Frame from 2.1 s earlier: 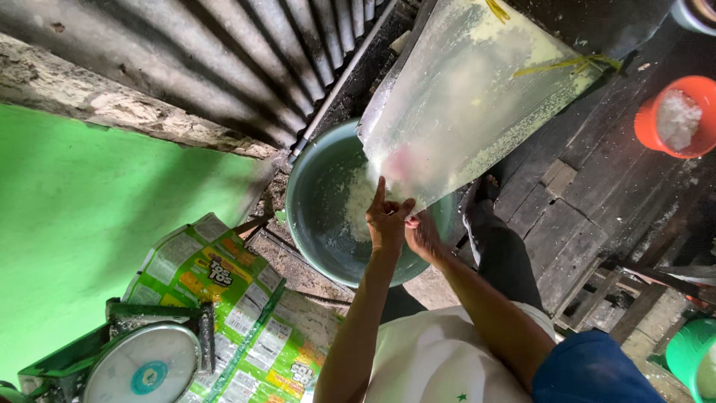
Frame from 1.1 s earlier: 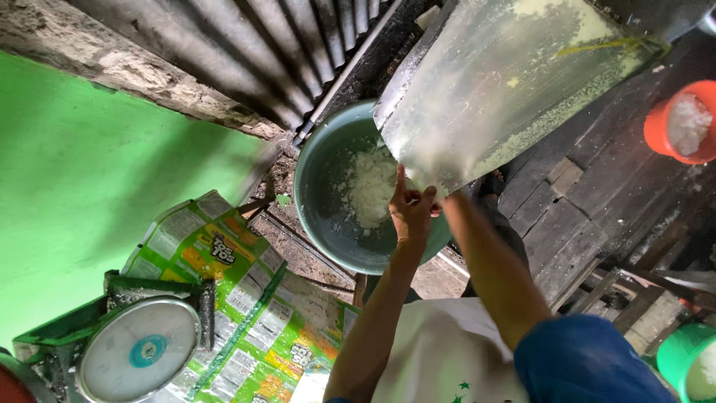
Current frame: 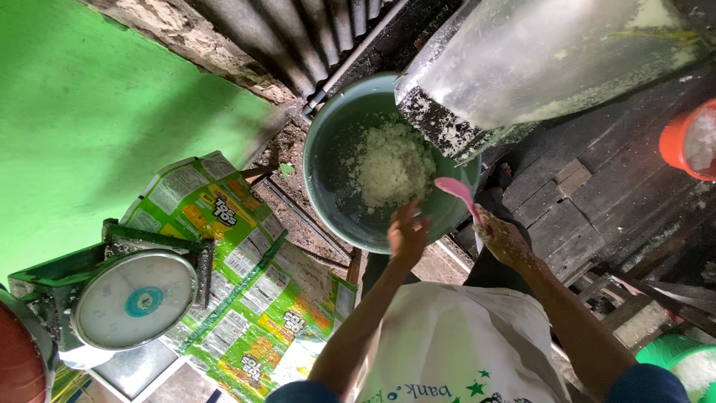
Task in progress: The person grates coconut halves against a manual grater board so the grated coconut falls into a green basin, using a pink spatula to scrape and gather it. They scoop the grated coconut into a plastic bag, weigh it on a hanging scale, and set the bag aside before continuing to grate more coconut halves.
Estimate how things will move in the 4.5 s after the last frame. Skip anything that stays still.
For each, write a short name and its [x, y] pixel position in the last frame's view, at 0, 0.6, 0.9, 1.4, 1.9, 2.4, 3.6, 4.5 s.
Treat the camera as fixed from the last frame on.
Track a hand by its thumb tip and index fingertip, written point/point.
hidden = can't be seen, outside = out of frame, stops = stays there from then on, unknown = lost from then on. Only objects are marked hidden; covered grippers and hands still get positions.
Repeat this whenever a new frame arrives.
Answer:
pink plastic spatula: [463, 196] [408, 193] [403, 211] [395, 221] stops
blue-striped pack of plastic bags: [302, 364] [302, 364] [302, 364] [312, 356] [303, 349] [304, 346] [304, 338] [298, 347]
left hand: [429, 215]/[418, 193] [311, 271]/[303, 266] [314, 320]/[289, 336] [312, 332]/[318, 339] [308, 318]/[305, 325] [336, 307]/[316, 296] [330, 297]/[317, 288] [325, 297]/[307, 296]
right hand: [469, 224]/[469, 201] [432, 204]/[423, 191] [429, 203]/[422, 191] [343, 303]/[343, 306] [321, 312]/[319, 312] [319, 301]/[312, 302] [331, 286]/[316, 286] [310, 300]/[312, 294]

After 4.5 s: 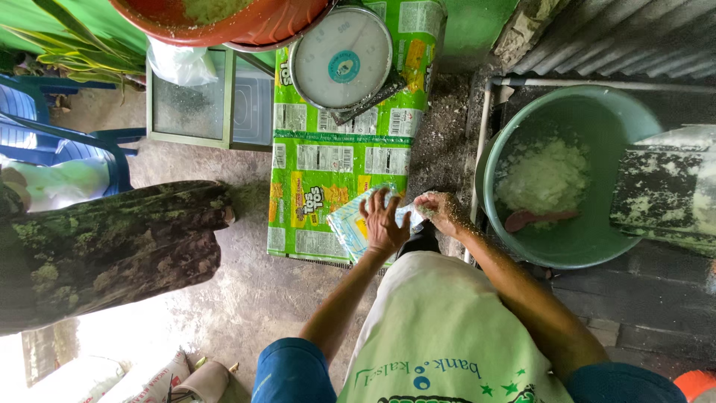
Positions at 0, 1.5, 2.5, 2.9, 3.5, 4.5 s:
clear plastic bag: [418, 209] [405, 214] [414, 208] [416, 205] [445, 194] [387, 208]
blue-striped pack of plastic bags: [367, 223] [369, 224] [366, 220] [368, 224] [369, 226] [343, 257]
left hand: [410, 213]/[401, 198] [406, 208]/[405, 215] [400, 216]/[409, 188] [403, 209]/[420, 180] [404, 218]/[416, 200] [390, 220]/[387, 195]
right hand: [405, 203]/[406, 201] [401, 207]/[406, 213] [416, 213]/[415, 207] [409, 211]/[412, 187] [480, 174]/[475, 173] [396, 194]/[392, 174]

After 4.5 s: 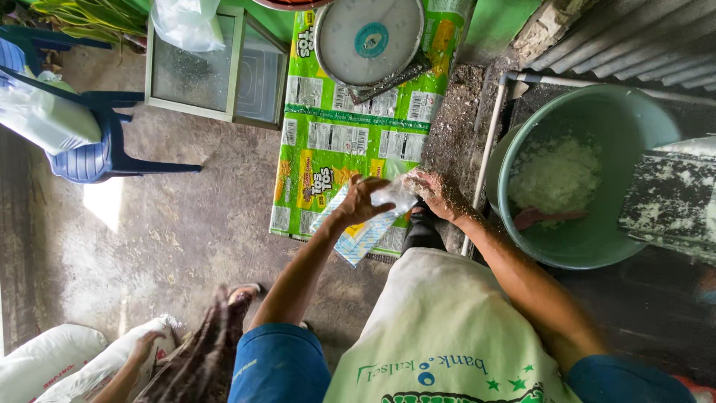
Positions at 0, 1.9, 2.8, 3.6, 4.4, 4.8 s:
clear plastic bag: [396, 195] [507, 6] [459, 187] [523, 180] [527, 180] [513, 193]
red basin of grated coconut: [293, 3] [252, 0] [330, 185] [319, 180] stops
left hand: [399, 207]/[396, 182] [182, 114]/[100, 66] [317, 224]/[265, 211] [506, 182]/[496, 185] [516, 172]/[517, 150] [497, 203]/[491, 192]
right hand: [407, 181]/[404, 161] outside [458, 163]/[452, 144] [553, 207]/[565, 183] [556, 229]/[523, 213] [498, 214]/[504, 213]

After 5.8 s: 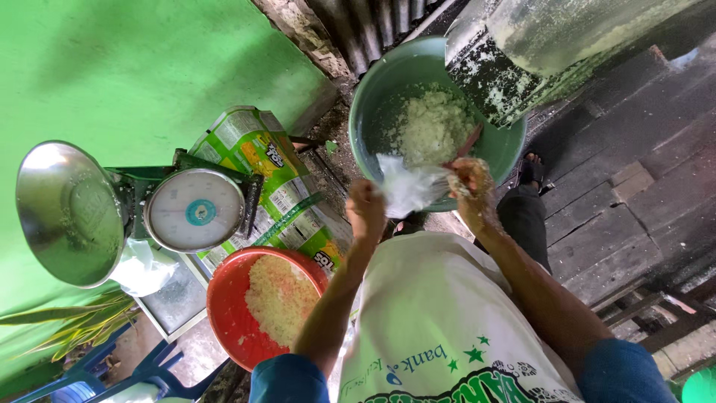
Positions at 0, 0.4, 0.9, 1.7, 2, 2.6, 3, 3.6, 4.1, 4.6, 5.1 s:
pink plastic spatula: [463, 150] [463, 150] [463, 150] [459, 166] [449, 166] [452, 145] [477, 132] [410, 144] [405, 157] [440, 165] [468, 152]
clear plastic bag: [408, 186] [415, 172] [414, 204] [354, 114] [364, 117] [345, 97] [366, 104] [360, 98] [364, 102] [378, 97] [427, 115]
left hand: [375, 197]/[374, 191] [398, 193]/[396, 172] [393, 218]/[395, 203] [331, 135]/[337, 136] [336, 125]/[340, 114] [330, 115]/[323, 106] [340, 126]/[342, 127] [330, 120]/[342, 136] [334, 121]/[341, 125] [358, 113]/[348, 93] [425, 111]/[409, 88]
right hand: [449, 179]/[456, 166] [435, 195]/[439, 169] [454, 204]/[449, 195] [458, 160]/[452, 152] [462, 159]/[449, 153] [460, 163]/[457, 153] [464, 142]/[462, 129] [418, 160]/[408, 146] [411, 170]/[390, 155] [442, 167]/[444, 175] [473, 158]/[480, 167]

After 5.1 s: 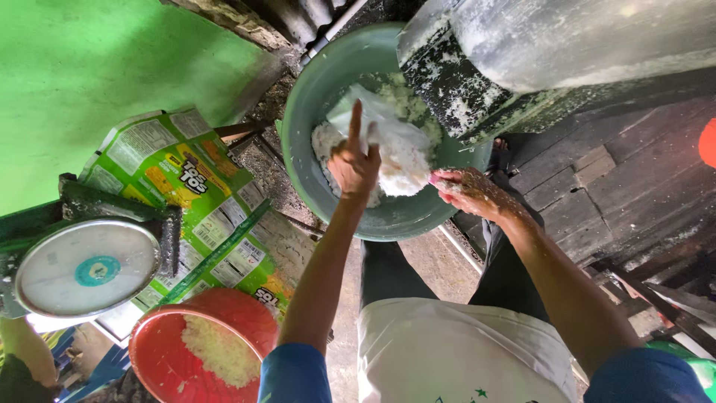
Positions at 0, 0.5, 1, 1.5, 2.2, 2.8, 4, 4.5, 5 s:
pink plastic spatula: [425, 177] [400, 146] [440, 133] [404, 186] [379, 195] [408, 185] [363, 134] [369, 187] [404, 189]
clear plastic bag: [378, 129] [384, 122] [318, 136] [318, 144] [325, 146] [348, 145] [314, 136] [318, 139] [354, 140]
left hand: [376, 123]/[355, 95] [375, 132]/[374, 101] [288, 129]/[274, 101] [290, 146]/[273, 115] [302, 143]/[285, 106] [375, 144]/[359, 116] [237, 143]/[245, 121] [257, 134]/[260, 112] [336, 126]/[338, 110]
right hand: [431, 183]/[439, 190] [398, 153]/[397, 130] [437, 160]/[443, 136] [409, 191]/[403, 173] [386, 198]/[372, 195] [417, 194]/[413, 194] [360, 140]/[356, 119] [369, 190]/[354, 180] [411, 195]/[417, 199]

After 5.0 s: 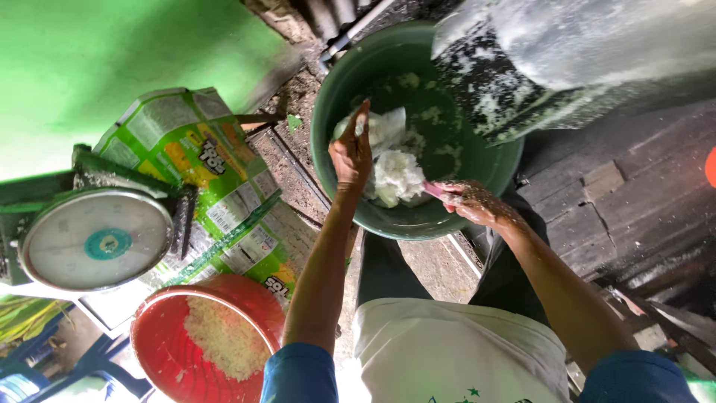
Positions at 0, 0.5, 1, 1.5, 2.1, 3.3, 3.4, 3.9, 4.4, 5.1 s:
pink plastic spatula: [423, 186] [429, 167] [422, 146] [452, 175] [376, 175] [429, 190] [432, 199] [448, 172] [435, 177] [394, 132]
clear plastic bag: [380, 130] [414, 145] [388, 128] [381, 129] [376, 130] [419, 167] [419, 165] [413, 196] [404, 199] [397, 194]
left hand: [364, 115]/[366, 98] [409, 144]/[405, 116] [359, 137]/[339, 112] [349, 150]/[347, 121] [343, 153]/[338, 126] [424, 197]/[399, 162] [412, 196]/[384, 165] [407, 248]/[388, 208] [389, 250]/[379, 209] [373, 243]/[370, 204]
right hand: [431, 192]/[435, 197] [431, 175]/[421, 152] [449, 177]/[435, 154] [458, 188]/[461, 187] [386, 182]/[372, 171] [445, 211]/[430, 183] [453, 224]/[435, 196] [483, 180]/[472, 173] [459, 182]/[441, 171] [420, 132]/[418, 142]

